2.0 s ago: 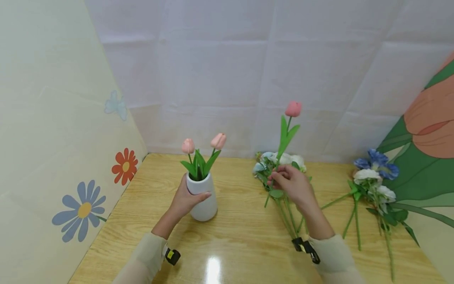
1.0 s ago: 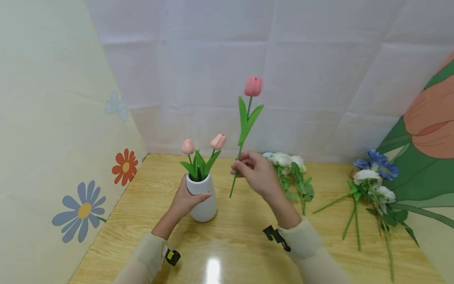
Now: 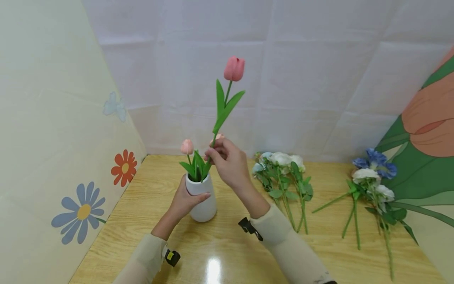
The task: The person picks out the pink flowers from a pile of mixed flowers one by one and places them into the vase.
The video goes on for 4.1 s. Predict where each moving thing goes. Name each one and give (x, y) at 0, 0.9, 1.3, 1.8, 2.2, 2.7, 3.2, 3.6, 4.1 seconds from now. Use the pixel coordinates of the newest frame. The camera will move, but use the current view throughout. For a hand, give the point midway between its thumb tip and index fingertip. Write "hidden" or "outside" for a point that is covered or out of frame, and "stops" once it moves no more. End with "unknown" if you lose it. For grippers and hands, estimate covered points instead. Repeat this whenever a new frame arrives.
dark pink tulip: (222, 115) (210, 136) (203, 166) stops
right hand: (217, 149) (210, 162) (210, 169) (216, 172) (230, 170) (250, 174) (271, 180) (286, 183) (307, 189)

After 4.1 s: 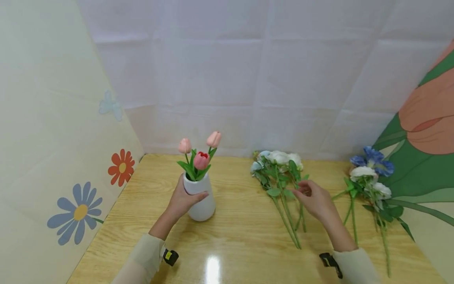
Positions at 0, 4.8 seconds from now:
bunch of white and blue flowers: (373, 185) (336, 154)
right hand: (305, 187) (369, 201)

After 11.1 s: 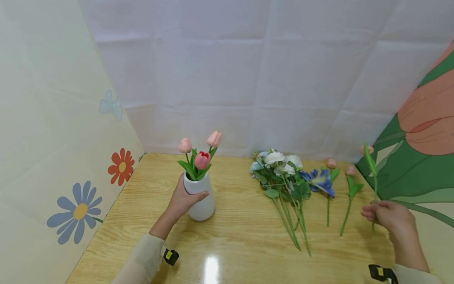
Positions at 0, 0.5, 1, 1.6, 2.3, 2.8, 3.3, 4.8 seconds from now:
light pink tulip: hidden (367, 164) (364, 151) (345, 138) (319, 128) (303, 125) (287, 121) (231, 113)

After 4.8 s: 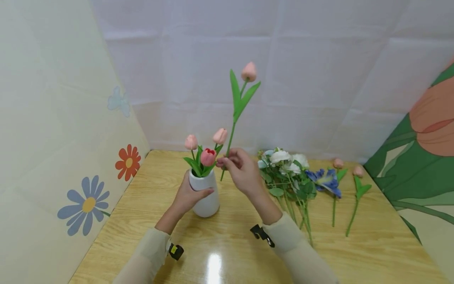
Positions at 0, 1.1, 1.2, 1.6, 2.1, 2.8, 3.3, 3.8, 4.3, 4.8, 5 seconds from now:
light pink tulip: (238, 110) (216, 107) (213, 108) (216, 134) (220, 151) (217, 156) stops
right hand: (232, 158) (219, 152) (219, 153) (221, 153) (222, 154) (227, 161) (241, 162) (253, 164) (265, 167) (276, 169) (281, 170)

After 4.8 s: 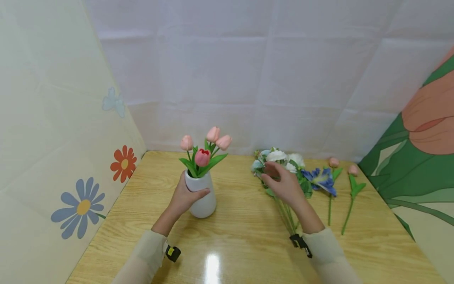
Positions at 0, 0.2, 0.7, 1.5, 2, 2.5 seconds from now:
right hand: (272, 169) (277, 170) (289, 171) (304, 175) (316, 180) (331, 185)

